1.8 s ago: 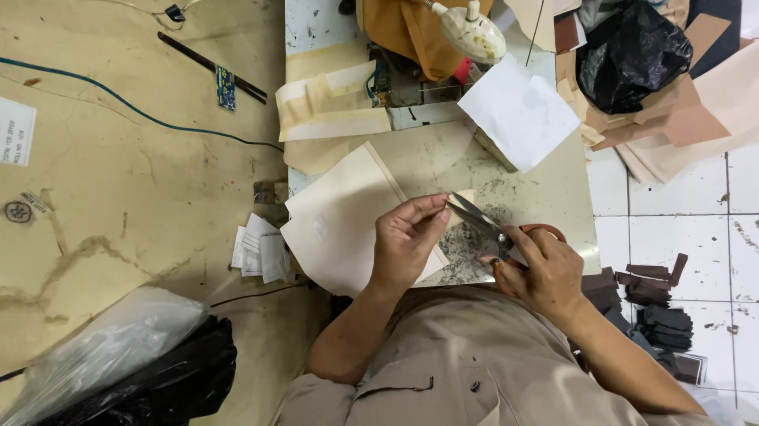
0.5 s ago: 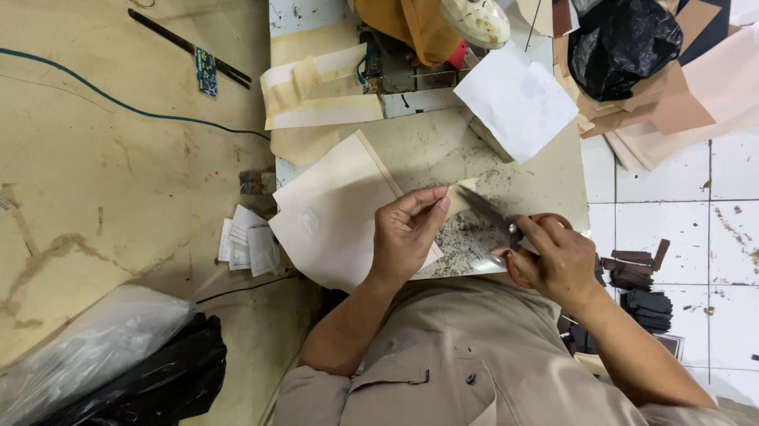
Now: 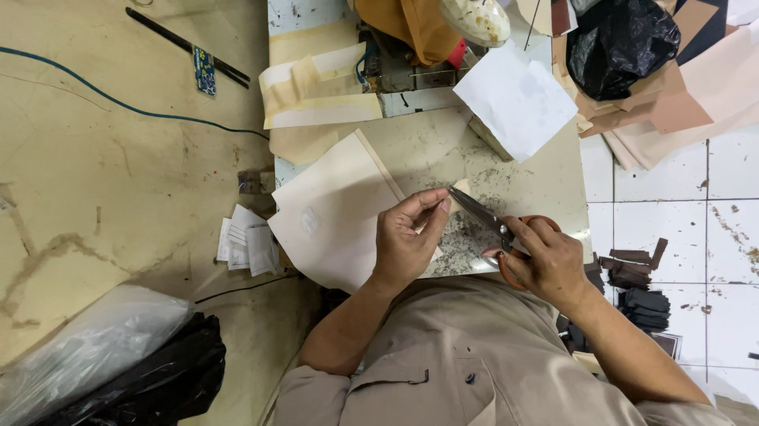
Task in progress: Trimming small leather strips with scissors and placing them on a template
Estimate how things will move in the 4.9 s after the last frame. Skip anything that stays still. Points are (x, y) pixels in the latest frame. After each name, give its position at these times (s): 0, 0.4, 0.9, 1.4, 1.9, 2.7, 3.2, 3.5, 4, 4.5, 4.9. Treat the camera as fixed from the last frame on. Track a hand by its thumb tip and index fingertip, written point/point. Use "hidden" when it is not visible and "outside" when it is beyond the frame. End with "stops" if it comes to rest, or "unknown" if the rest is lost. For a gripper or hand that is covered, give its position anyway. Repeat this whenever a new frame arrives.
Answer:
scissors with copper-red handles: (504, 232) (508, 228) (508, 177) (518, 169) stops
tan leather strip: (458, 194) (459, 198) (451, 198) (447, 209) (446, 210) (428, 185) (381, 125) stops
tan leather strip: (298, 80) (298, 80) (298, 80) (298, 80) (298, 80) (298, 80) (298, 80) (302, 68) (315, 86) (377, 145) (427, 199)
left hand: (448, 206)/(449, 191) (445, 203)/(448, 189) (436, 195)/(441, 189) (438, 203)/(438, 193) (440, 196)/(442, 199) (400, 204)/(403, 206) (338, 155)/(337, 157) (305, 78)/(287, 57) (314, 90)/(310, 92) (360, 143)/(358, 145) (370, 179)/(357, 168)
right hand: (497, 246)/(501, 220) (499, 242)/(505, 216) (512, 201)/(507, 168) (446, 199)/(447, 206) (449, 199)/(447, 205) (452, 148)/(451, 153) (421, 89)/(416, 87) (424, 165)/(423, 136) (498, 183)/(482, 160) (384, 209)/(381, 169) (470, 214)/(464, 211)

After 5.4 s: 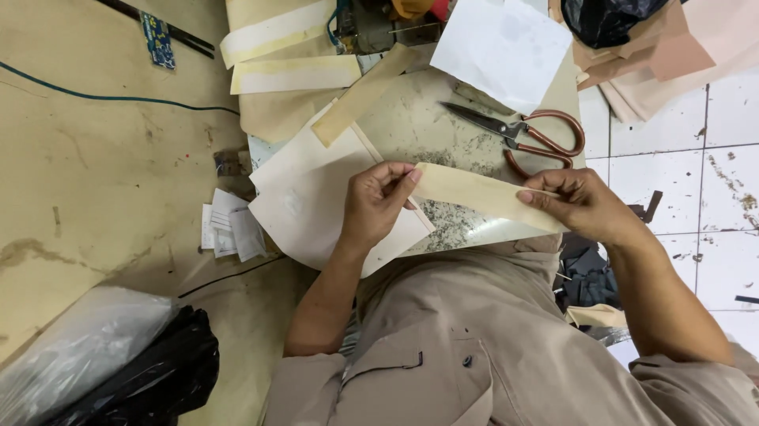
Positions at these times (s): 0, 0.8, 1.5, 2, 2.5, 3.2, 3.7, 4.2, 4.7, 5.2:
tan leather strip: (484, 195) (457, 207) (452, 199) (450, 195) (445, 182) (444, 164) (434, 160) (419, 166) (434, 173) (443, 174)
left hand: (417, 176)/(418, 173) (429, 160)/(435, 158) (426, 153)/(429, 152) (422, 158)/(426, 158) (408, 160)/(418, 152) (435, 165)/(441, 169) (431, 144)/(435, 145) (409, 143)/(412, 149) (446, 188)/(412, 152) (460, 199)/(428, 159)
right hand: (523, 197)/(516, 202) (507, 228)/(507, 230) (446, 153)/(441, 148) (456, 157)/(447, 156) (447, 166)/(435, 156) (459, 172)/(439, 172) (454, 198)/(456, 184) (466, 195)/(465, 186) (462, 188)/(462, 183) (467, 181)/(464, 176)

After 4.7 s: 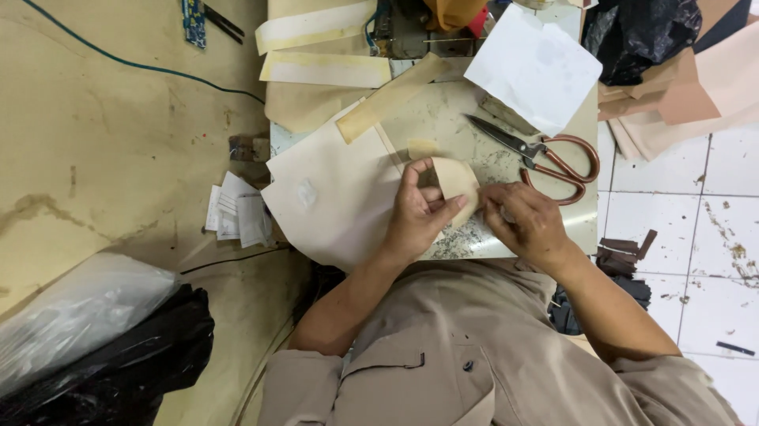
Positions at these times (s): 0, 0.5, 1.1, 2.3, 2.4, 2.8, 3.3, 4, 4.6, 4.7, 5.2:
tan leather strip: (454, 183) (463, 185) (452, 214) (447, 193) (447, 191) (446, 193) (446, 196) (445, 195) (446, 196) (446, 198) (448, 203)
left hand: (464, 199)/(434, 161) (476, 211)/(449, 169) (454, 175)/(452, 158) (425, 153)/(429, 153) (424, 152)/(428, 152) (426, 157)/(428, 155) (424, 157)/(425, 155) (418, 158)/(423, 152) (417, 167)/(425, 154) (418, 169)/(426, 154) (425, 169)/(428, 156)
right hand: (480, 200)/(481, 196) (486, 195)/(484, 189) (479, 219)/(477, 210) (448, 156)/(446, 151) (445, 152)/(441, 147) (455, 160)/(444, 154) (460, 164)/(443, 159) (453, 163)/(442, 160) (452, 164)/(438, 159) (452, 165)/(438, 160) (465, 167)/(457, 157)

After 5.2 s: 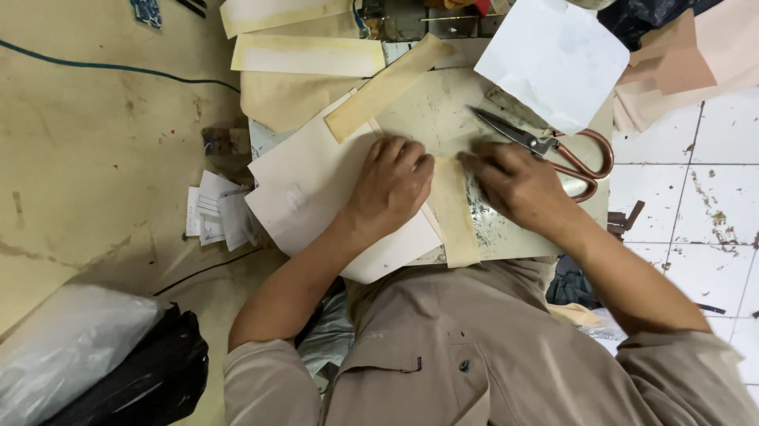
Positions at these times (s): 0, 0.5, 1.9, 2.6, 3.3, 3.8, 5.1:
tan leather strip: (454, 212) (462, 221) (461, 194) (461, 192) (459, 193) (459, 193) (471, 203)
left hand: (427, 173)/(430, 158) (448, 178)/(441, 175) (439, 180)/(444, 183) (441, 182)/(444, 182) (440, 183)/(444, 184) (446, 198)/(437, 183) (450, 193)/(450, 175)
right hand: (474, 175)/(464, 163) (460, 208)/(475, 161) (478, 195)/(468, 187) (478, 192)/(465, 184) (477, 192)/(463, 185) (484, 199)/(469, 186) (481, 205)/(461, 172)

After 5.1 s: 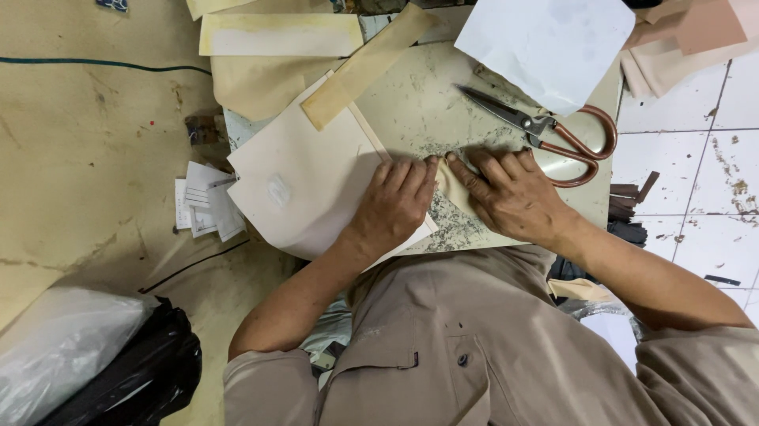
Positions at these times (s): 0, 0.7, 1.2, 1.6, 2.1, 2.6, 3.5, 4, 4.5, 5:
tan leather strip: (457, 192) (456, 192) (457, 192) (452, 191) (467, 193) (469, 189) (443, 165) (445, 167) (453, 173) (459, 177)
left hand: (434, 182)/(433, 162) (435, 181)/(436, 158) (434, 181)/(437, 160) (435, 186)/(442, 164) (440, 174)/(438, 152) (442, 176)/(444, 168) (411, 155)/(428, 133) (415, 165)/(432, 140) (421, 178)/(443, 149) (423, 185)/(446, 156)
right hand: (469, 192)/(446, 158) (472, 193)/(448, 159) (471, 195)/(447, 159) (472, 193)/(459, 172) (484, 200)/(480, 190) (492, 197)/(496, 195) (466, 183)/(454, 164) (462, 181)/(457, 170) (476, 195)/(468, 178) (486, 201)/(475, 177)

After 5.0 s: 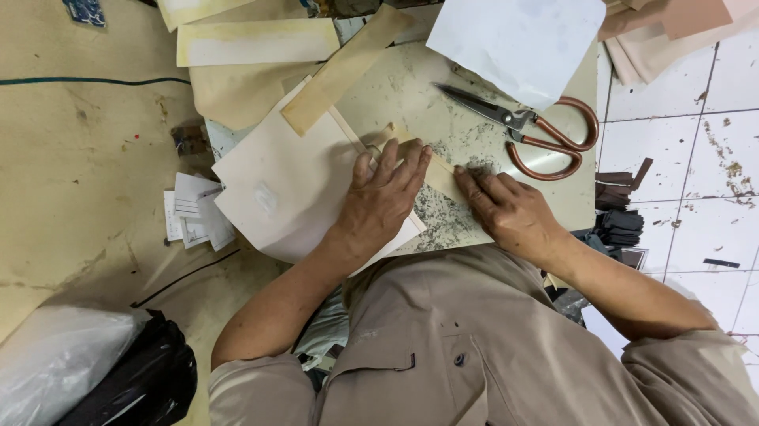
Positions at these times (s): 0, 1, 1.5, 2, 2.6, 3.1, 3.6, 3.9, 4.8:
tan leather strip: (441, 176) (453, 182) (459, 186) (464, 186) (459, 183) (453, 184) (448, 179) (454, 183) (458, 188)
left hand: (407, 185)/(427, 156) (419, 196)/(447, 165) (433, 201)/(461, 170) (437, 212)/(466, 178) (432, 205)/(450, 179) (436, 202)/(450, 181) (441, 201)/(451, 183) (435, 197)/(448, 174) (423, 202)/(446, 165)
right hand: (469, 199)/(457, 175) (483, 205)/(470, 184) (505, 216)/(490, 195) (506, 212)/(493, 193) (489, 198)/(488, 183) (493, 196)/(491, 185) (464, 179)/(468, 172) (471, 181)/(477, 178) (493, 208)/(475, 188)

